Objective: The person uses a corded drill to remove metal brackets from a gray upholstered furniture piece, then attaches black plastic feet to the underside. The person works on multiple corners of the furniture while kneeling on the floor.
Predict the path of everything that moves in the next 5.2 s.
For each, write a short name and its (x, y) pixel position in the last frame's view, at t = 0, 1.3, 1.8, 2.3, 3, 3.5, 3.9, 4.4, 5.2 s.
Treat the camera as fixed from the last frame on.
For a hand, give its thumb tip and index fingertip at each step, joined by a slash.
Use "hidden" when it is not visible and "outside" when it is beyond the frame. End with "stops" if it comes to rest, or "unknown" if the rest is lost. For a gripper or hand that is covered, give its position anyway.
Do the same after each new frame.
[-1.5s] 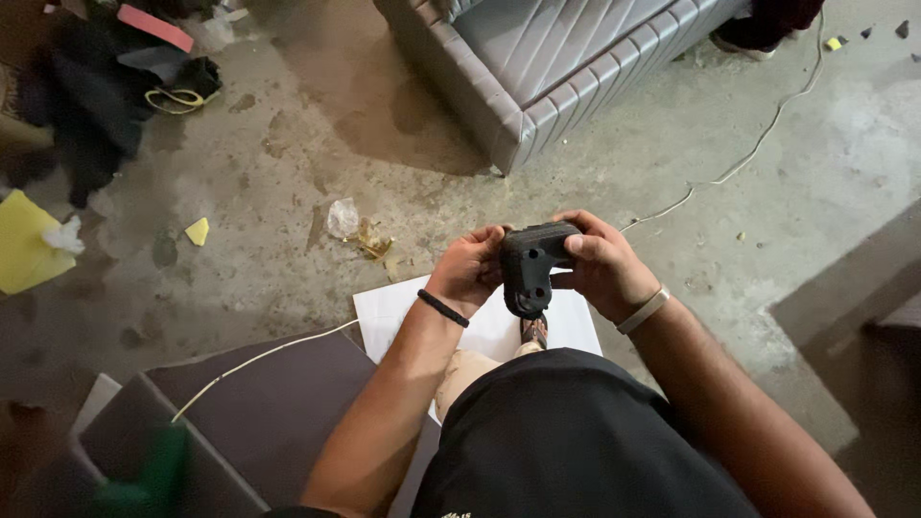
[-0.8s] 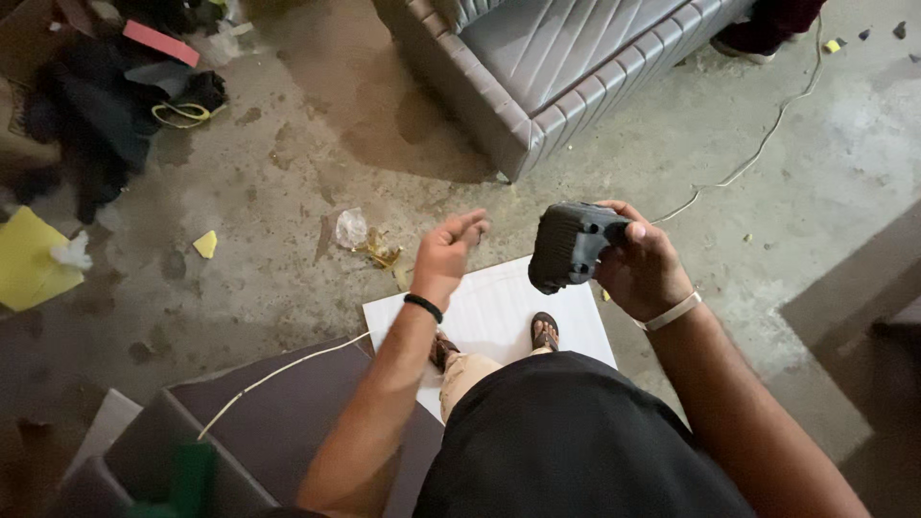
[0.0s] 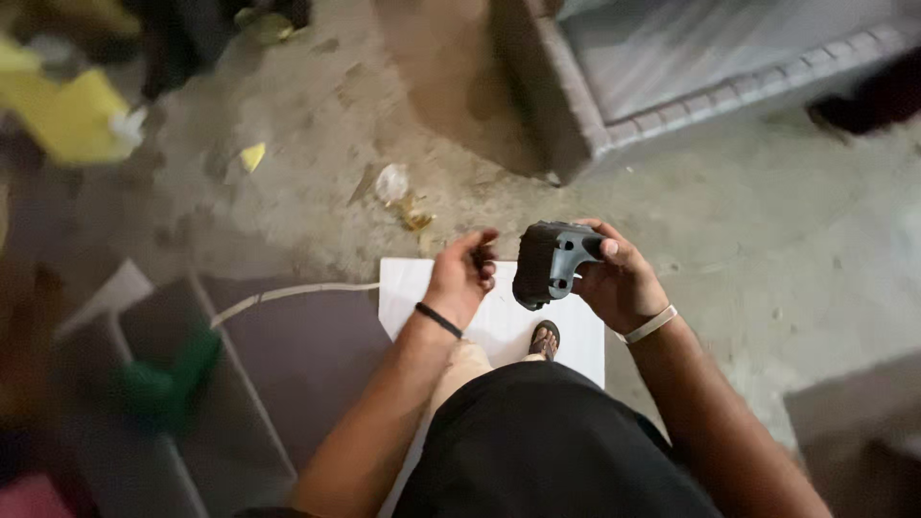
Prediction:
black plastic furniture foot: (551, 260) (159, 373) (56, 456) (135, 377) (255, 269) (259, 256) (243, 270) (238, 271) (235, 274)
green corded drill: (170, 386) (170, 386) (188, 369) (274, 263) (277, 226) (288, 213) (269, 230) (270, 228) (275, 235)
left hand: (477, 236)/(491, 237) (198, 379)/(110, 369) (35, 486)/(66, 430) (173, 379)/(101, 378) (256, 278)/(243, 248) (267, 265)/(247, 231) (257, 284)/(227, 248) (231, 291)/(179, 272) (218, 266)/(207, 262)
right hand: (611, 243)/(576, 227) (154, 316)/(168, 327) (215, 377)/(186, 343) (301, 300)/(288, 251) (279, 261)/(287, 255) (276, 250)/(278, 244) (258, 266)/(267, 258) stops

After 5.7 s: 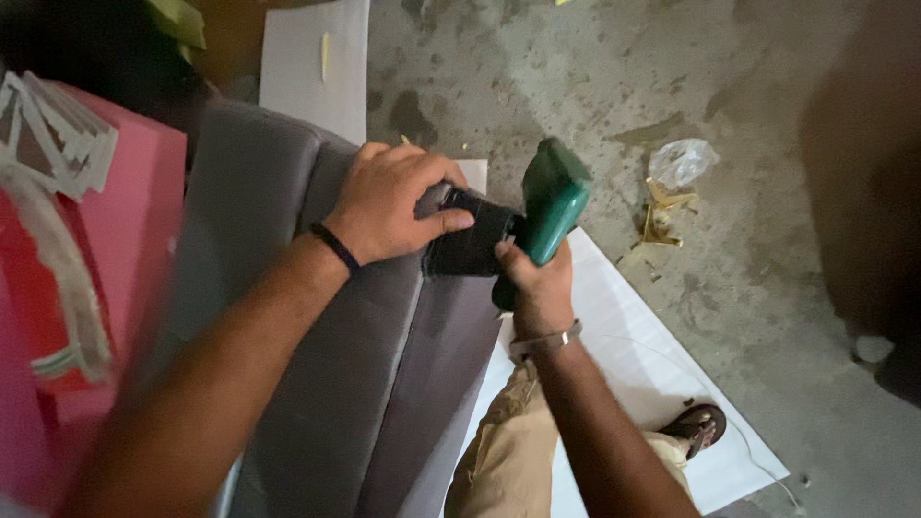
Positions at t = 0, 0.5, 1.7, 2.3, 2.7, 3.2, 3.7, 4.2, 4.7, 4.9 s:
green corded drill: (551, 200) (541, 197) (645, 305) (645, 299) (639, 293) (614, 284) (599, 273) (638, 293) (640, 320) (636, 320)
left hand: (469, 226)/(457, 188) (503, 295)/(478, 204) (488, 272)/(484, 206) (486, 275)/(483, 209) (482, 274)/(480, 210) (476, 266)/(472, 203) (468, 262)/(462, 200) (448, 197)/(445, 169) (435, 189)/(443, 178) (435, 189)/(444, 176)
right hand: (501, 249)/(518, 224) (495, 248)/(516, 222) (675, 371)/(654, 327) (675, 365)/(652, 317) (655, 340)/(638, 315) (654, 328)/(653, 312) (641, 315)/(635, 294) (648, 349)/(635, 321) (660, 326)/(635, 324) (657, 337)/(635, 330)

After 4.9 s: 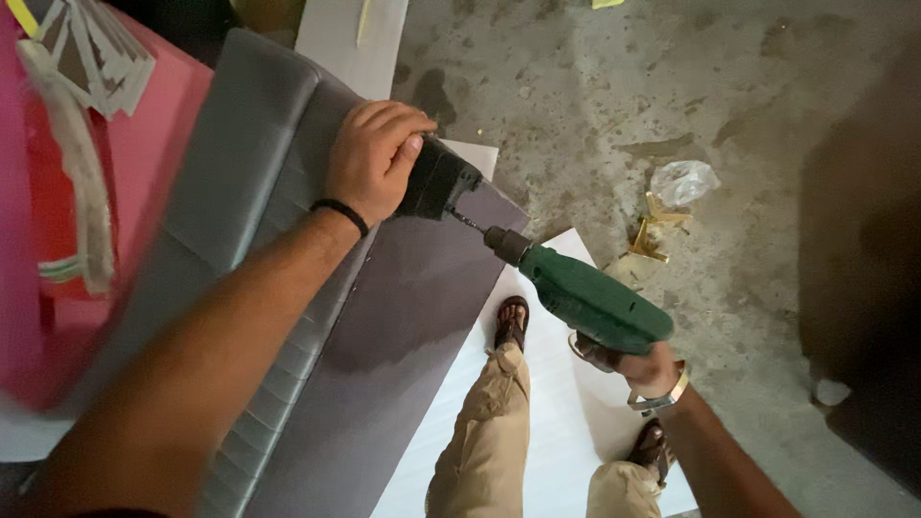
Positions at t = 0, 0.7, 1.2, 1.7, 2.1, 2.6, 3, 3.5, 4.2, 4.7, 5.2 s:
black plastic furniture foot: (439, 180) (424, 171) (421, 169) (433, 192) (433, 192) (433, 192) (433, 192) (433, 192) hidden hidden (511, 268)
green corded drill: (590, 298) (563, 285) (548, 280) (619, 297) (599, 292) (564, 348) (547, 306) (632, 416) outside outside outside
gray upholstered furniture piece: (299, 285) (299, 285) (299, 285) (299, 285) (299, 285) (299, 285) (299, 285) (299, 285) (282, 274) (321, 336) (351, 271)
left hand: (417, 135)/(429, 126) (405, 154)/(407, 105) (388, 153)/(396, 99) (394, 148)/(411, 115) (413, 167)/(438, 135) (431, 208)/(442, 115) (437, 200)/(452, 117) (468, 150)/(447, 119) (488, 163)/(467, 162) (553, 232)/(535, 215) (559, 253)/(542, 234)
right hand: (605, 316)/(587, 307) (585, 330)/(584, 316) (577, 304)/(581, 289) (651, 363)/(615, 304) (589, 405)/(592, 324) (531, 480)/(549, 383) (520, 438)/(541, 352) outside/(624, 463) outside outside outside

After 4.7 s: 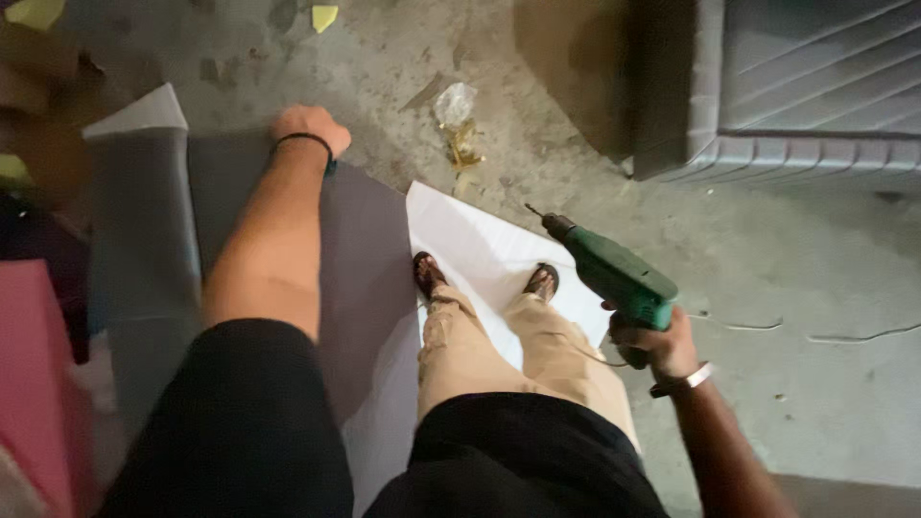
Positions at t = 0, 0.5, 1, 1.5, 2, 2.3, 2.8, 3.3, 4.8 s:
black plastic furniture foot: hidden (320, 166) (341, 167) hidden hidden hidden (764, 338) (864, 404) outside
green corded drill: (619, 275) (655, 212) (657, 189) (796, 195) (900, 243) outside outside outside outside
gray upholstered furniture piece: (245, 324) (241, 267) (260, 293) (370, 301) (468, 351) (532, 390) (659, 498) outside outside
left hand: (331, 132)/(319, 134) (355, 151)/(344, 153) (369, 164)/(357, 170) (490, 180)/(472, 181) (625, 222)/(605, 226) (693, 257)/(671, 259) (797, 325)/(769, 326) (892, 407)/(855, 397) outside
right hand: (629, 336)/(616, 306) (649, 266)/(652, 230) (660, 253)/(646, 226) (812, 249)/(788, 221) (920, 302)/(880, 267) outside outside outside outside

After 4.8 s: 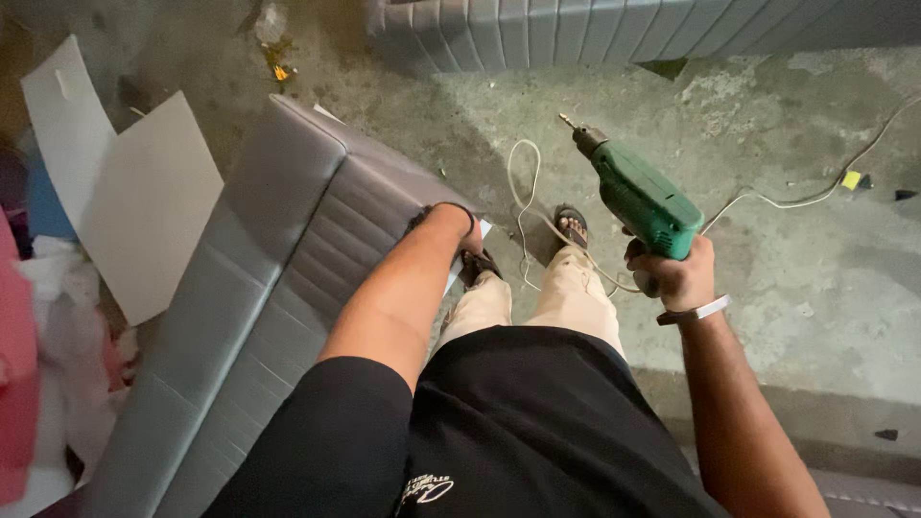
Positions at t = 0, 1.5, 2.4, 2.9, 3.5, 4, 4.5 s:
black plastic furniture foot: (419, 220) (453, 302) (463, 295) (469, 290) hidden hidden hidden
green corded drill: (643, 199) (638, 171) (764, 355) outside outside outside outside
gray upholstered furniture piece: (273, 309) (320, 358) (336, 350) (392, 325) (452, 252) hidden hidden
left hand: (474, 259)/(459, 250) (511, 317)/(498, 306) (542, 311)/(533, 300) (553, 301)/(544, 294) (680, 253)/(669, 252) outside outside
right hand: (642, 261)/(634, 231) (658, 238)/(639, 212) (738, 412)/(745, 393) outside outside outside outside

